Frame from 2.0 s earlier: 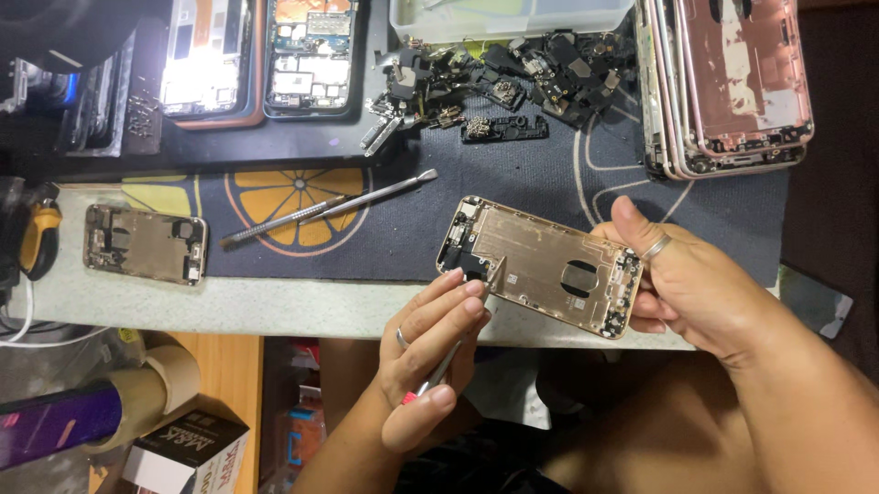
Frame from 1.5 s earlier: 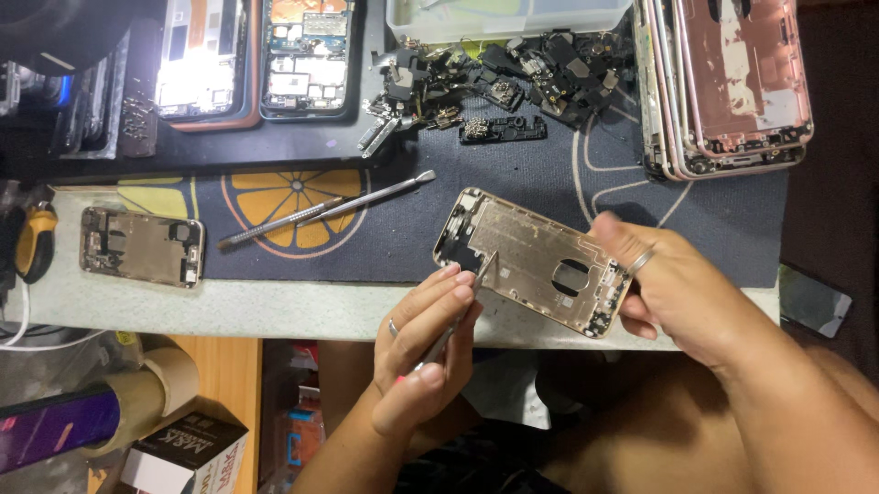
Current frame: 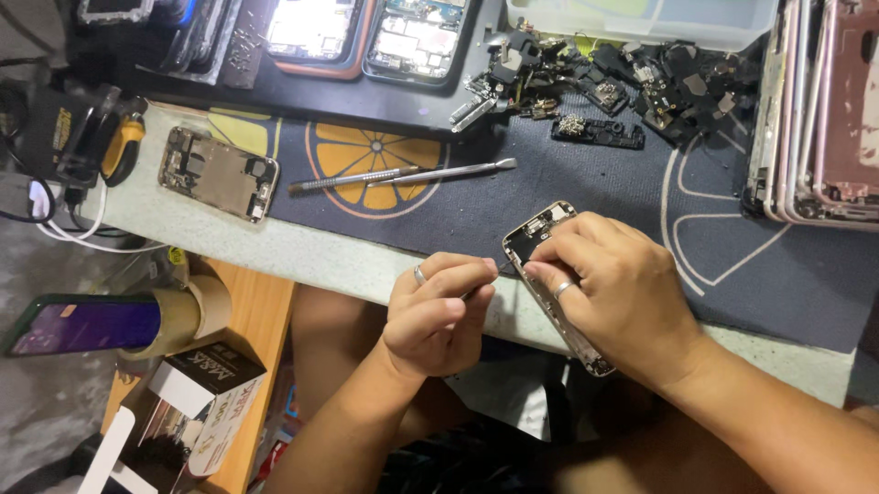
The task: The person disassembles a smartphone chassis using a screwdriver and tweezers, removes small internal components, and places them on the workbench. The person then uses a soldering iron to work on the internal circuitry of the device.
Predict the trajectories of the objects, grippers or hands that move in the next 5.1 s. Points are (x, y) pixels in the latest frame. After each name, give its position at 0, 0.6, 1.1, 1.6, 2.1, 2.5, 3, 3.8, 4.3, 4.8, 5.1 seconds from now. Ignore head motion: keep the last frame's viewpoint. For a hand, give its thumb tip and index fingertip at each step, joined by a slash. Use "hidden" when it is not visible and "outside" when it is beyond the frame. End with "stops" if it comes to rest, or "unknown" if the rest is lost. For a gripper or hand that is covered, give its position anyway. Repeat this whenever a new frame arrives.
gold phone chassis: (560, 288) (562, 287) (567, 285) (575, 283) (569, 281) (568, 280) (568, 283) (574, 283) stops
red-capped screwdriver: (470, 295) (468, 294) (471, 294) (482, 295) (482, 291) (477, 290) (477, 294) (458, 242) (434, 234) (352, 153) (361, 156)
left hand: (488, 284)/(452, 293) (488, 280)/(448, 297) (489, 281)/(449, 299) (498, 290)/(455, 311) (498, 286)/(456, 297) (495, 276)/(454, 293) (498, 279)/(457, 299) (480, 239)/(432, 218) (454, 228)/(398, 210) (365, 155)/(357, 155) (371, 173)/(380, 162)
right hand: (533, 269)/(544, 266) (538, 263)/(546, 261) (550, 287)/(541, 262) (577, 280)/(554, 249) (543, 272)/(545, 255) (546, 265)/(551, 258) (548, 260)/(553, 256) (562, 276)/(551, 244) (560, 272)/(549, 240) (563, 265)/(555, 226) (560, 266)/(553, 228)

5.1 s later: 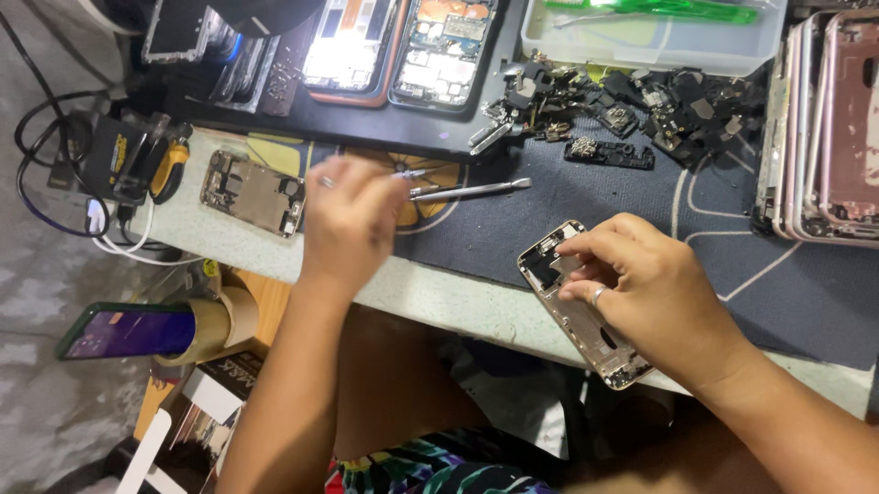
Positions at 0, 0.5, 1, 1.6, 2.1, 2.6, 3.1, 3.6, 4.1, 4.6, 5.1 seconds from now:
gold phone chassis: (586, 305) (585, 301) (567, 316) (563, 319) (568, 317) stops
red-capped screwdriver: (385, 182) (391, 175) (407, 199) stops
ribbed metal blade tool with brass tips: (408, 195) (410, 195) (391, 194) (439, 273) (502, 329) (510, 344) (508, 343) (518, 335) (511, 347) (512, 345) (531, 354)
left hand: (394, 198)/(402, 188) (387, 200)/(402, 187) (393, 188)/(413, 177) (477, 276)/(480, 252) (516, 338)/(531, 313) (523, 337)/(527, 317) (525, 333)/(529, 316) (518, 344)/(537, 325) (525, 332)/(526, 319) (526, 330)/(528, 317) (540, 331)/(541, 326)

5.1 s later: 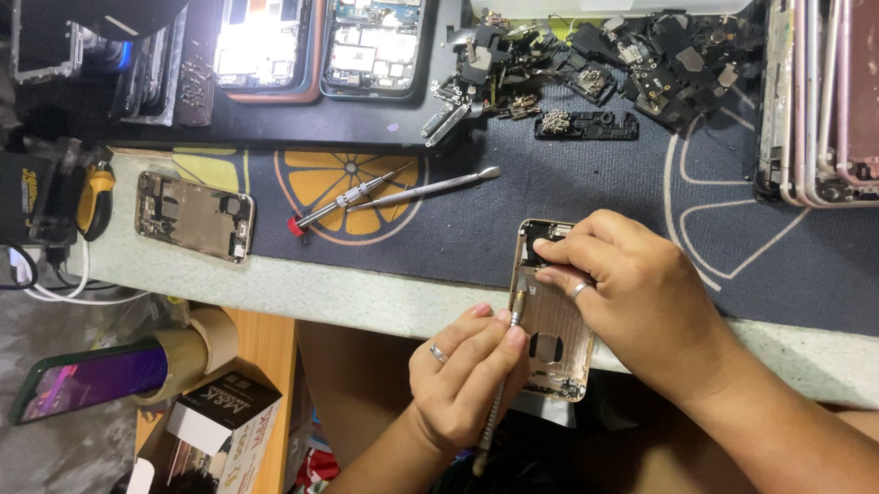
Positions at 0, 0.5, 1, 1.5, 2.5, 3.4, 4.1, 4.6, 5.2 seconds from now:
black flex cable assembly: (537, 244) (537, 244) (537, 244) (537, 244) (537, 244) (530, 228) (541, 226) (532, 226) (523, 226)
right hand: (548, 274)/(542, 245) (549, 273)/(544, 245) (549, 272)/(544, 244) (549, 273)/(544, 245) (550, 271)/(545, 242) (552, 280)/(537, 254) (532, 289)/(543, 259) (529, 285)/(551, 278) (551, 248)/(529, 240)

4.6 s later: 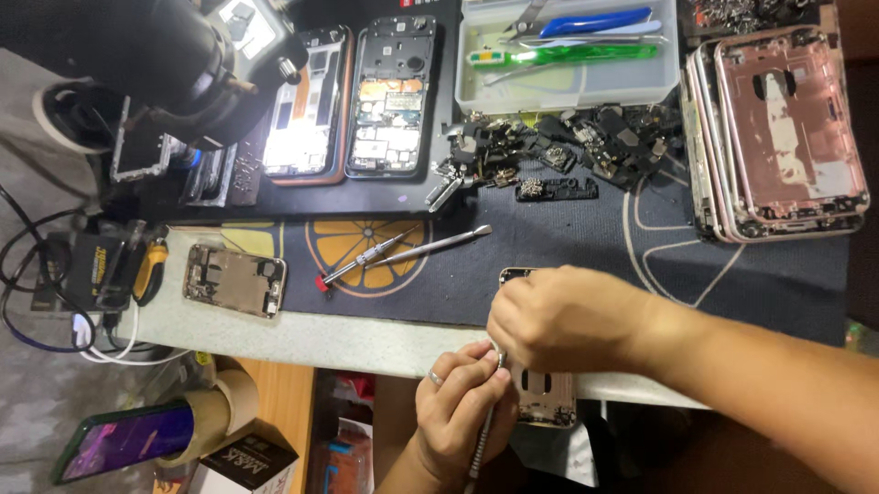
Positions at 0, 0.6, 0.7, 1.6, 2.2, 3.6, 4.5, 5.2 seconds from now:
black flex cable assembly: (517, 282) (509, 282) (513, 289) (519, 284) (520, 287) (519, 286) (529, 284) (547, 283)
right hand: (519, 332)/(536, 325) (534, 299)/(515, 293) (539, 294)/(520, 288) (520, 315)/(528, 303) (526, 308)/(531, 298) (530, 312)/(524, 292) (529, 305)/(537, 295) (551, 300)/(558, 290)

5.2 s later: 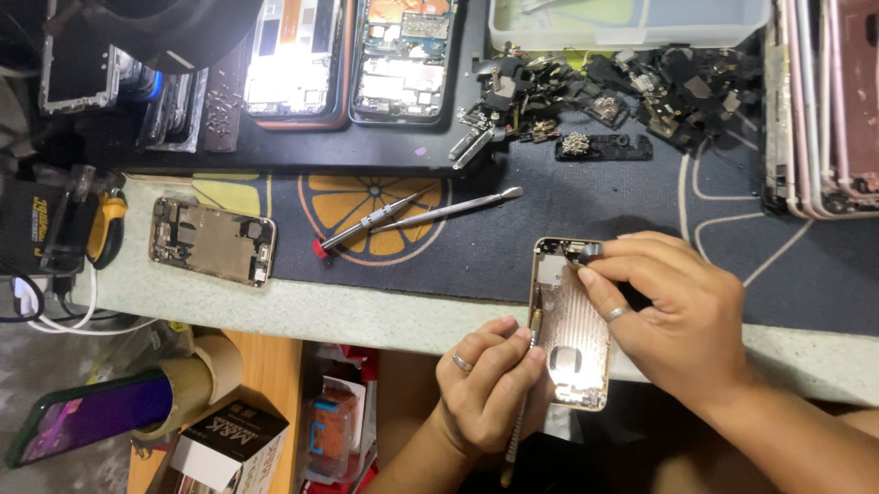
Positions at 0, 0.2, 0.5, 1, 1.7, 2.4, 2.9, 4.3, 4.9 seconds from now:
gold phone chassis: (571, 324) (572, 323) (573, 322) (571, 322) (569, 323) (569, 326) (570, 317) (661, 291) (658, 299)
ribbed metal blade tool with brass tips: (522, 397) (522, 395) (522, 400) (519, 399) (519, 398) (522, 409) (529, 417) (525, 375) (526, 378)
black flex cable assembly: (584, 252) (584, 251) (587, 252) (594, 250) (616, 257) (621, 251) (585, 252) (598, 272) (644, 244)
left hand: (544, 362)/(536, 347) (541, 358)/(537, 348) (540, 360)/(538, 349) (540, 357)/(535, 349) (538, 356)/(534, 350) (542, 361)/(538, 358) (549, 378)/(548, 369) (548, 335)/(550, 330) (549, 338)/(550, 330)
right hand: (588, 272)/(597, 262) (589, 272)/(597, 262) (591, 271)/(601, 260) (612, 260)/(620, 257) (645, 267)/(648, 266) (641, 269)/(660, 277) (590, 333)/(611, 291) (611, 302)/(595, 279) (654, 259)/(675, 249)

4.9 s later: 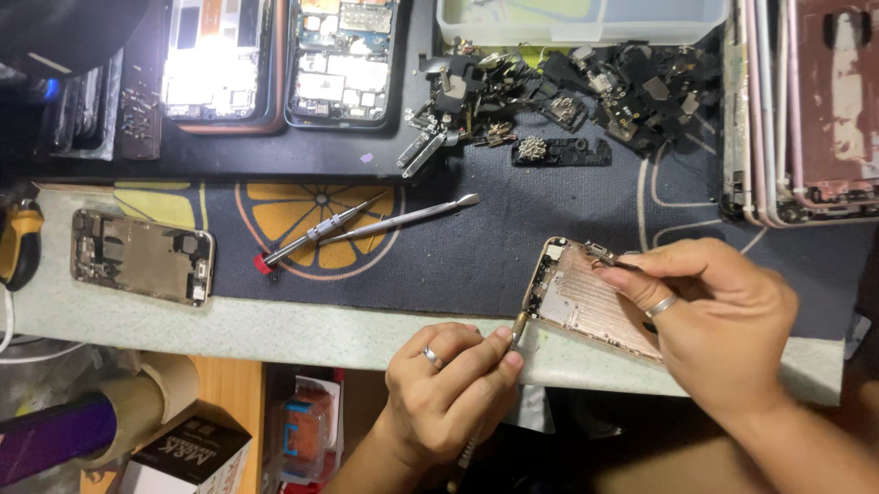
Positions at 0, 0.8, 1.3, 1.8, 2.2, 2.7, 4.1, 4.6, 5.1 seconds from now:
ribbed metal blade tool with brass tips: (486, 405) (604, 279) (554, 239) (574, 260) (579, 267) (581, 264) (557, 263) (589, 272) (574, 259)
black flex cable assembly: (603, 255) (716, 256) (704, 222) (681, 226) (692, 226) (704, 237) (671, 254) (708, 241) (704, 218)
left hand: (509, 359)/(509, 354) (719, 288)/(719, 260) (672, 264)/(677, 242) (664, 237)/(684, 218) (654, 246)/(687, 227) (665, 238)/(684, 222) (674, 253)/(632, 242) (697, 289)/(673, 257) (693, 293)/(666, 239)
right hand: (613, 270)/(634, 260) (690, 266)/(709, 231) (731, 233)/(746, 204) (689, 242)/(727, 233) (677, 241)/(712, 229) (697, 253)/(721, 256) (696, 270)/(742, 237) (733, 258)/(797, 248) (727, 239)/(804, 203)

